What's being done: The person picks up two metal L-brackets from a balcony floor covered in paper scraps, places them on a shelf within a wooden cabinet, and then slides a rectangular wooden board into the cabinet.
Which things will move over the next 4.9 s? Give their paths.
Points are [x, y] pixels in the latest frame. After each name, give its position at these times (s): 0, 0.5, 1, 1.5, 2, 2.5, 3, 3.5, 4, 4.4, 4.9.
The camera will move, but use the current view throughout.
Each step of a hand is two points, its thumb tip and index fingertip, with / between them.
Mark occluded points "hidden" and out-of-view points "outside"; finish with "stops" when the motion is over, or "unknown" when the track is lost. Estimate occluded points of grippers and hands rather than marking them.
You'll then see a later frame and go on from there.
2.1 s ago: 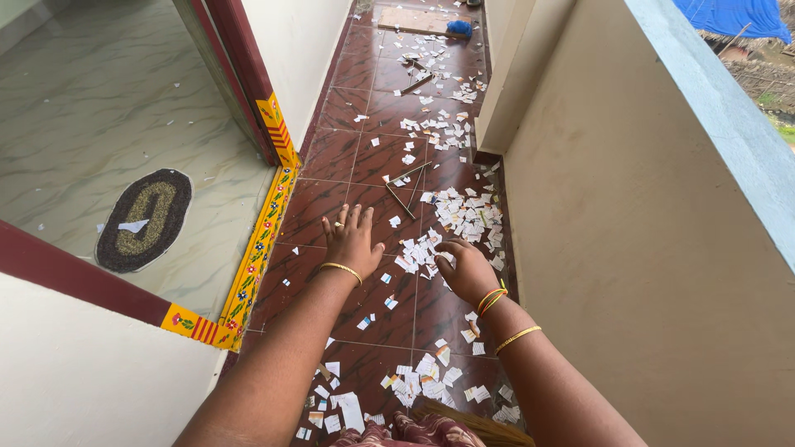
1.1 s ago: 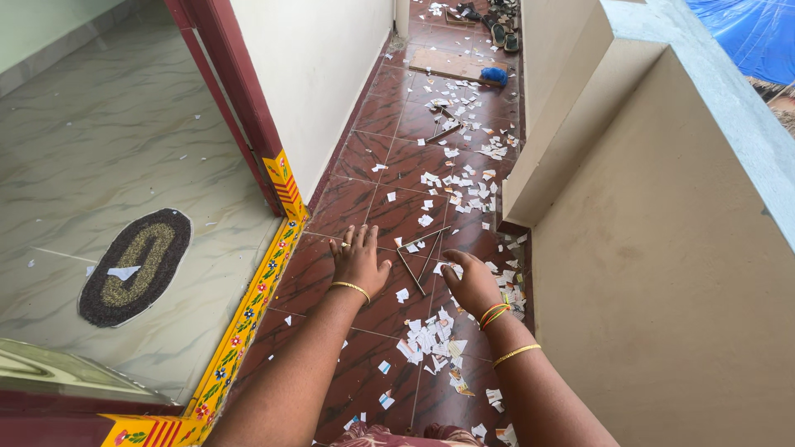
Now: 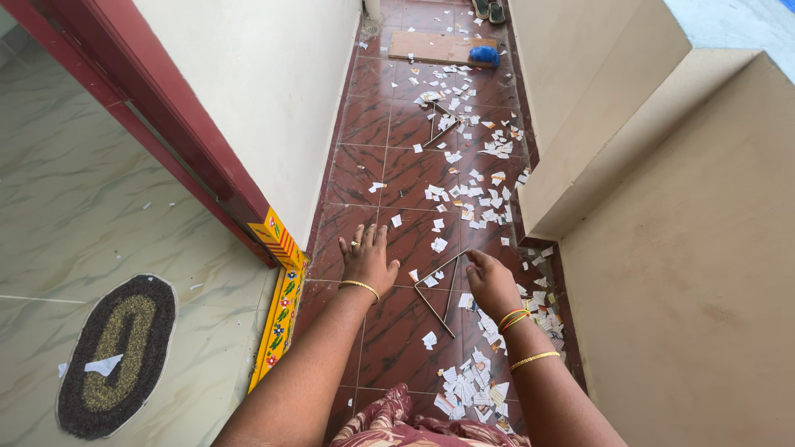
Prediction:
left hand: [395, 265]/[381, 227] [411, 222]/[402, 187] [436, 178]/[427, 144] [451, 163]/[455, 131] [422, 149]/[431, 120] [434, 188]/[442, 166] [426, 238]/[432, 221] [430, 267]/[435, 251] [430, 281]/[432, 270] [432, 284]/[433, 275] [432, 283]/[434, 278]
right hand: [470, 268]/[470, 252] [473, 223]/[476, 214] [492, 177]/[492, 171] [504, 173]/[509, 171] [469, 175]/[475, 173] [477, 209]/[481, 206] [472, 263]/[476, 261] [459, 285]/[463, 281] [450, 303]/[455, 302] [448, 304]/[452, 306] [448, 307]/[451, 308]

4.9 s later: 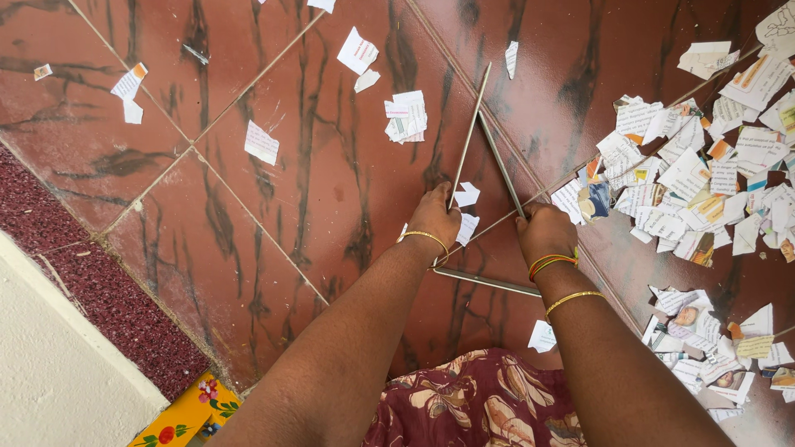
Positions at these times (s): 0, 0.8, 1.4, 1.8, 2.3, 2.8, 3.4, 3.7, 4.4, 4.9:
triangular metal L-bracket: [486, 212] [475, 222] [442, 229] [452, 231] [448, 240] [473, 270] outside hidden hidden hidden
left hand: [454, 210]/[446, 183] [433, 201]/[427, 202] [396, 210]/[396, 213] [401, 207]/[403, 211] [405, 250]/[404, 232] [390, 262]/[389, 248] [289, 393]/[295, 364] outside unknown
right hand: [518, 222]/[524, 212] [499, 224]/[504, 219] [471, 241]/[460, 233] [479, 246]/[467, 236] [480, 261]/[469, 251] [507, 279]/[493, 266] [518, 408]/[488, 367] outside unknown

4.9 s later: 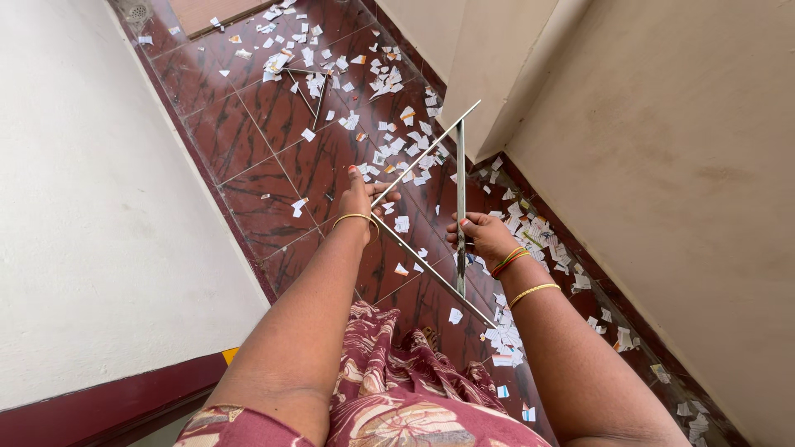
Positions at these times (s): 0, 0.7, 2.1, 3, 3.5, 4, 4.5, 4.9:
triangular metal L-bracket: [443, 211] [498, 207] [532, 248] [618, 381] [623, 402] [588, 413] outside outside
left hand: [352, 167]/[395, 189] [449, 147]/[448, 168] [531, 191]/[520, 194] [632, 291]/[618, 307] [668, 324]/[660, 338] [633, 351]/[641, 363] [615, 418]/[620, 425] outside
right hand: [462, 221]/[453, 222] [510, 219]/[503, 215] [534, 262]/[531, 263] [617, 406]/[617, 397] [610, 422]/[613, 416] [572, 438]/[576, 431] outside outside

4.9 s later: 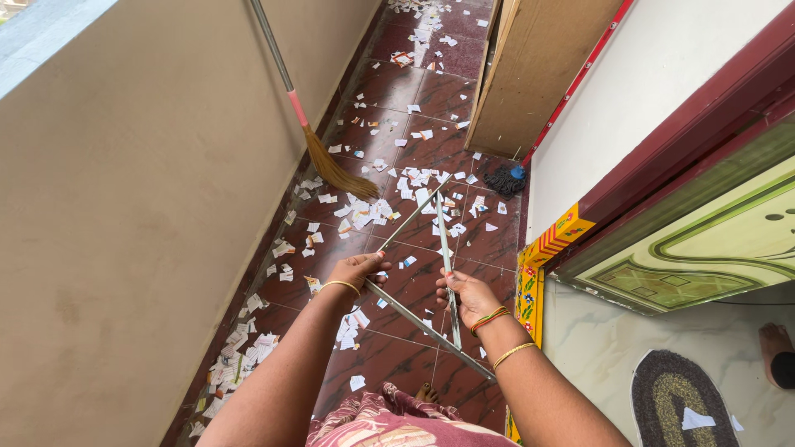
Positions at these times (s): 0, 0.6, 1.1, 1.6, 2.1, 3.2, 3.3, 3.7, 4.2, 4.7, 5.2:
triangular metal L-bracket: [432, 276] [459, 263] [458, 236] [440, 195] [414, 183] [434, 115] [434, 114] [427, 92] [408, 61] [401, 48] [416, 23]
left hand: [379, 254]/[383, 261] [412, 233]/[414, 243] [413, 207]/[416, 216] [397, 162]/[397, 176] [372, 150]/[374, 164] [395, 93]/[397, 106] [395, 91]/[398, 103] [389, 69]/[392, 83] [370, 36]/[372, 50] [366, 22]/[367, 35] outside/[384, 12]
right hand: [449, 275]/[442, 272] [472, 263]/[464, 261] [474, 240]/[466, 238] [452, 203]/[445, 202] [427, 189]/[421, 189] [446, 121]/[440, 124] [445, 120]/[439, 122] [438, 99]/[432, 100] [418, 66]/[414, 68] [412, 55]/[407, 57] [425, 29]/[421, 32]

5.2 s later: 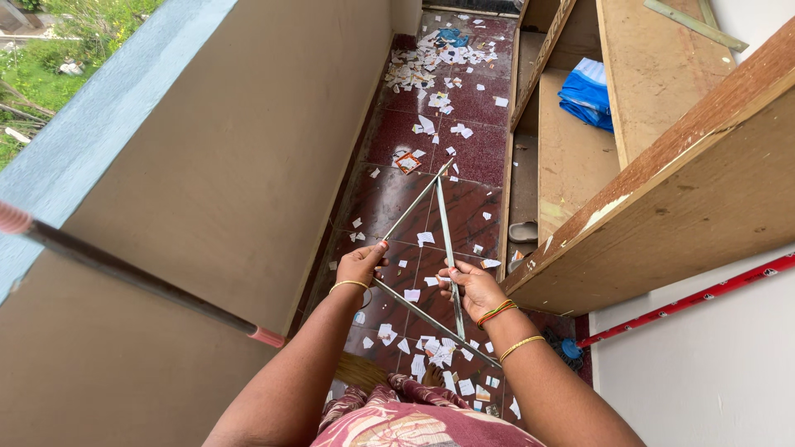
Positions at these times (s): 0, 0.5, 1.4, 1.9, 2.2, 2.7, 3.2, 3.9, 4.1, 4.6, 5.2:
triangular metal L-bracket: [437, 266] [452, 229] [436, 162] [420, 133] [419, 124] [428, 90] [442, 68] [462, 38] [469, 32] [502, 29] [565, 28]
left hand: [384, 244]/[387, 253] [401, 208]/[404, 219] [391, 138]/[393, 150] [378, 107]/[381, 119] [378, 97]/[380, 110] [388, 68]/[391, 81] [404, 51]/[407, 62] [430, 14]/[431, 25] [439, 5]/[439, 17] [482, 3]/[479, 15] outside/[549, 12]
right hand: [453, 268]/[445, 265] [466, 233]/[458, 230] [449, 167]/[442, 166] [434, 140]/[429, 138] [432, 129]/[427, 129] [439, 95]/[434, 97] [453, 75]/[447, 77] [472, 46]/[467, 49] [478, 41]/[474, 43] [517, 45]/[515, 45] [586, 46]/[578, 50]

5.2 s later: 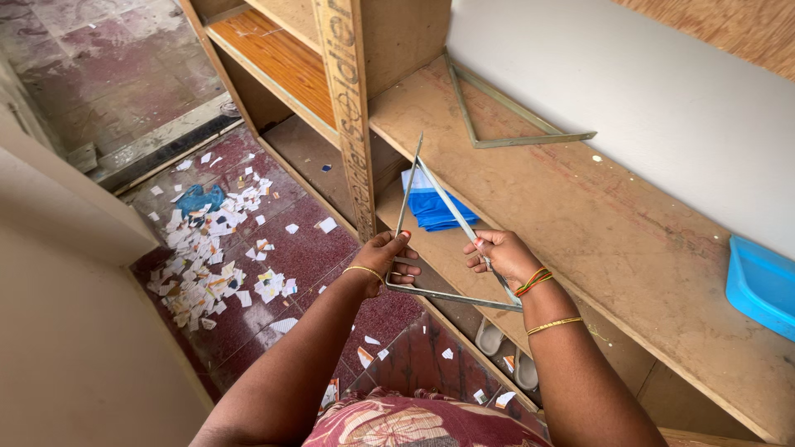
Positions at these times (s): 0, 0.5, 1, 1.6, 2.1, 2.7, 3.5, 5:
triangular metal L-bracket: [441, 245] [483, 219] [487, 207] [490, 203] [490, 190] [519, 161] [580, 195] [609, 221]
left hand: [405, 234]/[407, 242] [442, 213]/[440, 220] [453, 202]/[448, 208] [454, 205]/[455, 212] [455, 199]/[454, 194] [488, 173]/[486, 173] [543, 205]/[536, 208] [574, 230]/[559, 231]
right hand: [478, 242]/[467, 246] [516, 214]/[512, 204] [526, 233]/[516, 250] [478, 240]/[482, 247] [483, 228]/[490, 234] [520, 203]/[521, 207] [581, 245]/[576, 246] [621, 265]/[613, 268]

